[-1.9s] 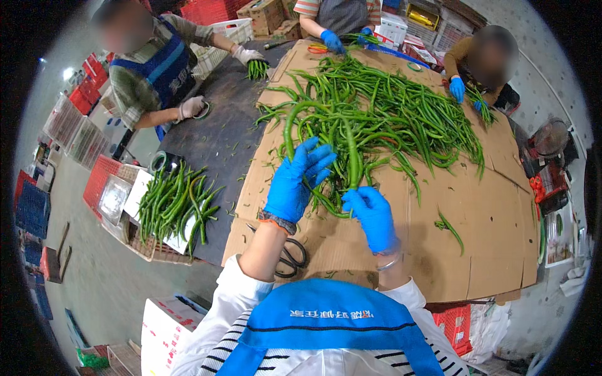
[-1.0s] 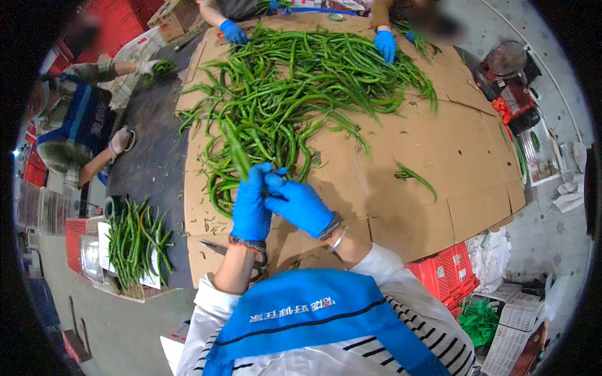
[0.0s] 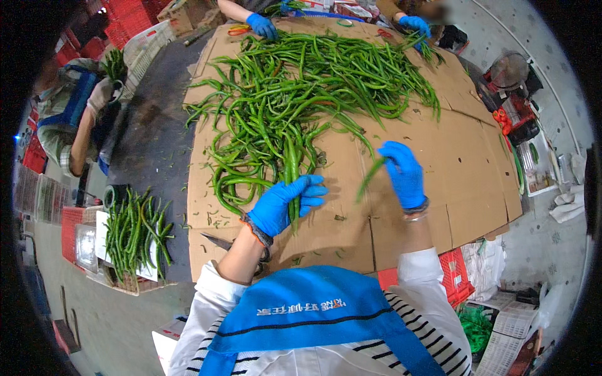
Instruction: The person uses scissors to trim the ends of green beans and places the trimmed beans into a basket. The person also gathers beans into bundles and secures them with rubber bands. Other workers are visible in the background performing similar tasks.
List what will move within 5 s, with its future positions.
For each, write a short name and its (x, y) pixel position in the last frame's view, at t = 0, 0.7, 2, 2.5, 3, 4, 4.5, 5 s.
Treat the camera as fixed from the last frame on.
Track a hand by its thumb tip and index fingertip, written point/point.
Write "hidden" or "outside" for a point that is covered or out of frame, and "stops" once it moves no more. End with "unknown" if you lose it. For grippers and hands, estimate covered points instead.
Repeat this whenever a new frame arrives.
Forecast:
bunch of green chili peppers: (292, 174) (273, 171) (258, 157) (218, 174) (233, 159) (229, 163) (234, 175) (257, 168)
left hand: (303, 178)/(319, 178) (274, 179)/(293, 175) (270, 164)/(285, 152) (228, 186)/(234, 176) (247, 175)/(261, 160) (251, 173)/(255, 161) (242, 177)/(250, 164) (261, 173)/(276, 165)
right hand: (390, 160)/(383, 151) (381, 155)/(382, 156) (335, 158)/(320, 159) (303, 109)/(307, 126) (315, 120)/(307, 114) (264, 196)/(258, 186) (338, 131)/(341, 131) (342, 156)/(334, 151)

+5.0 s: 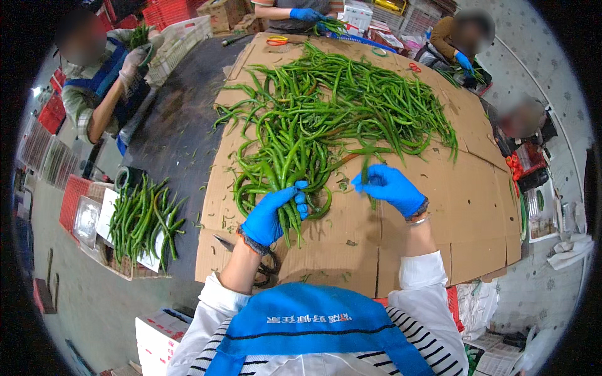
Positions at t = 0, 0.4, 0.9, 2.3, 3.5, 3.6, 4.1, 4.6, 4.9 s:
bunch of green chili peppers: (285, 183) (294, 189) (266, 184) (224, 240) (225, 202) (223, 194) (230, 191) (269, 187) (254, 193)
dark green chili pepper: (366, 174) (307, 186) hidden hidden hidden hidden hidden hidden hidden
green chili pepper: hidden hidden hidden hidden hidden hidden (309, 127) (288, 182) hidden
left hand: (289, 189)/(304, 184) (298, 196)/(319, 193) (272, 192)/(284, 182) (234, 253)/(242, 239) (227, 208)/(234, 198) (227, 202)/(233, 191) (236, 198)/(247, 187) (278, 196)/(293, 185) (259, 205)/(273, 195)
right hand: (366, 186)/(359, 180) (319, 164)/(309, 159) (354, 162)/(343, 157) (258, 78)/(255, 79) (331, 181)/(329, 175) (322, 166)/(322, 160) (328, 149)/(327, 141) (294, 162)/(284, 161) (314, 107)/(306, 100)

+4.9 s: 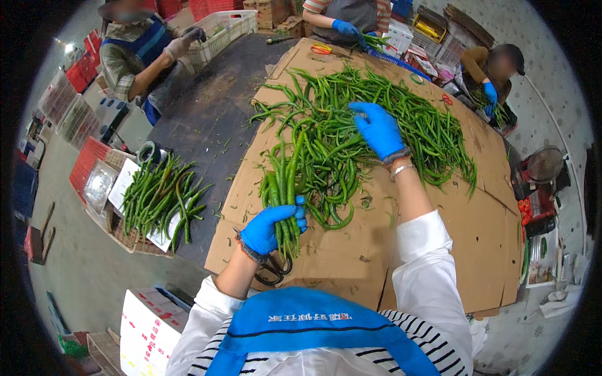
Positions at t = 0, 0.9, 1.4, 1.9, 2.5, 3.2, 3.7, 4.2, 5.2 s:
bunch of green chili peppers: (285, 195) (302, 179) (287, 179) (308, 182) (321, 196) (303, 180) (314, 177) (314, 172) (248, 169)
green chili pepper: hidden hidden hidden (420, 159) (333, 178) hidden hidden hidden hidden
left hand: (289, 207)/(302, 200) (302, 183)/(318, 174) (300, 196)/(306, 184) (313, 201)/(325, 190) (320, 214)/(339, 203) (305, 210)/(317, 192) (322, 203)/(333, 181) (327, 218)/(315, 194) (259, 185)/(271, 164)
right hand: (355, 123)/(348, 116) (303, 158)/(308, 157) (397, 146)/(396, 147) (408, 176)/(406, 173) (337, 166)/(326, 157) (390, 167)/(395, 156) (334, 176)/(328, 157) (297, 192)/(314, 154) (305, 170)/(306, 149)

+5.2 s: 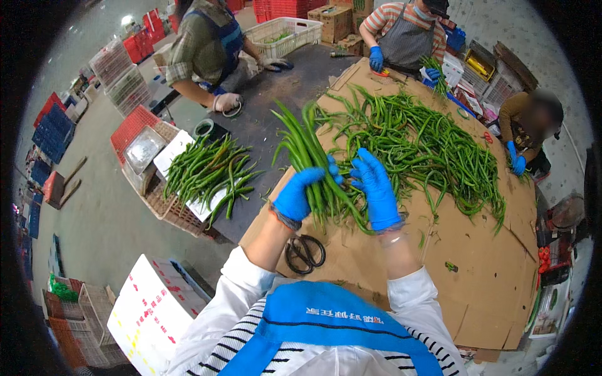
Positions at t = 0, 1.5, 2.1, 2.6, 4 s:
bunch of green chili peppers: (311, 158) (288, 143) (294, 145) (298, 147) (292, 144)
black scissors: (301, 251) (303, 248) (345, 219) (340, 203) (356, 208)
left hand: (320, 173)/(331, 159) (270, 130)/(288, 119) (275, 128)/(294, 118) (284, 132)/(304, 124) (275, 133)/(292, 120)
right hand: (360, 170)/(362, 154) (307, 254)/(307, 230) (332, 225)/(347, 194) (334, 205)/(342, 187) (348, 211)/(355, 194)

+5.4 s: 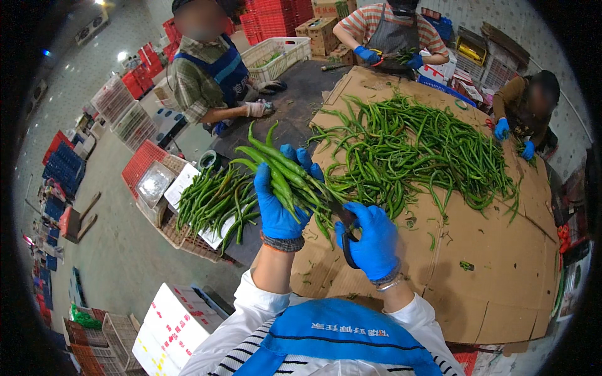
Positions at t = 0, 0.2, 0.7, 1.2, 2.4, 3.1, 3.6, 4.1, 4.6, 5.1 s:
bunch of green chili peppers: (285, 176) (290, 176) (289, 172) (288, 168) (277, 179) (336, 191) (334, 202) (330, 204) (320, 200) (338, 174)
black scissors: (345, 224) (348, 221) (344, 226) (346, 218) (350, 273) stops
curved green chili pepper: hidden hidden hidden hidden hidden (435, 190) (349, 205) hidden hidden hidden
long green chili pepper: hidden hidden hidden hidden hidden hidden hidden hidden (428, 157) (412, 130)
left hand: (263, 166)/(282, 147) (269, 167)/(288, 149) (263, 162)/(280, 142) (264, 161)/(280, 144) (270, 193)/(283, 170) (345, 213)/(359, 198) (348, 221)/(356, 204) (334, 219)/(346, 206) (329, 215)/(340, 201) (348, 191)/(356, 179)
right hand: (342, 223)/(349, 205) (339, 224)/(345, 207) (338, 225)/(345, 210) (339, 218)/(348, 198) (412, 208)/(416, 203) (427, 210)/(429, 200) (357, 231)/(357, 208) (386, 199)/(383, 180) (451, 156)/(448, 153) (414, 138)/(409, 130)

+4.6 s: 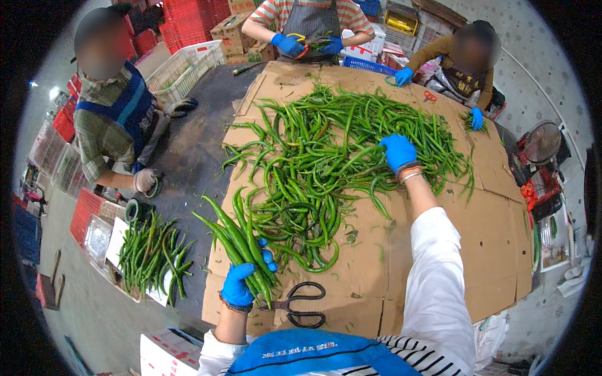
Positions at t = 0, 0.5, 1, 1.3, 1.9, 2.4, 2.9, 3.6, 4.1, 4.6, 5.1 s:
bunch of green chili peppers: (241, 244) (248, 219) (233, 239) (236, 239) (191, 239) (186, 238) (191, 155) (197, 143) (183, 155) stops
long green chili pepper: (362, 153) (328, 149) (254, 239) hidden hidden hidden hidden hidden hidden hidden hidden
left hand: (251, 267)/(263, 241) (264, 237)/(273, 215) (249, 241)/(258, 221) (244, 237)/(258, 220) (184, 223)/(199, 205) (199, 247)/(212, 218) (213, 174)/(210, 163) (199, 157)/(187, 153) (186, 138)/(181, 131) (279, 291)/(286, 274) (239, 302)/(237, 293)
right hand: (389, 148)/(385, 144) (331, 163)/(325, 148) (251, 230)/(237, 210) (249, 224)/(239, 202) (304, 312)/(294, 290) (302, 312)/(297, 294) (299, 316)/(298, 300) (299, 312)/(300, 302) (298, 318)/(299, 304) (299, 313)/(299, 297) (303, 310)/(302, 294)

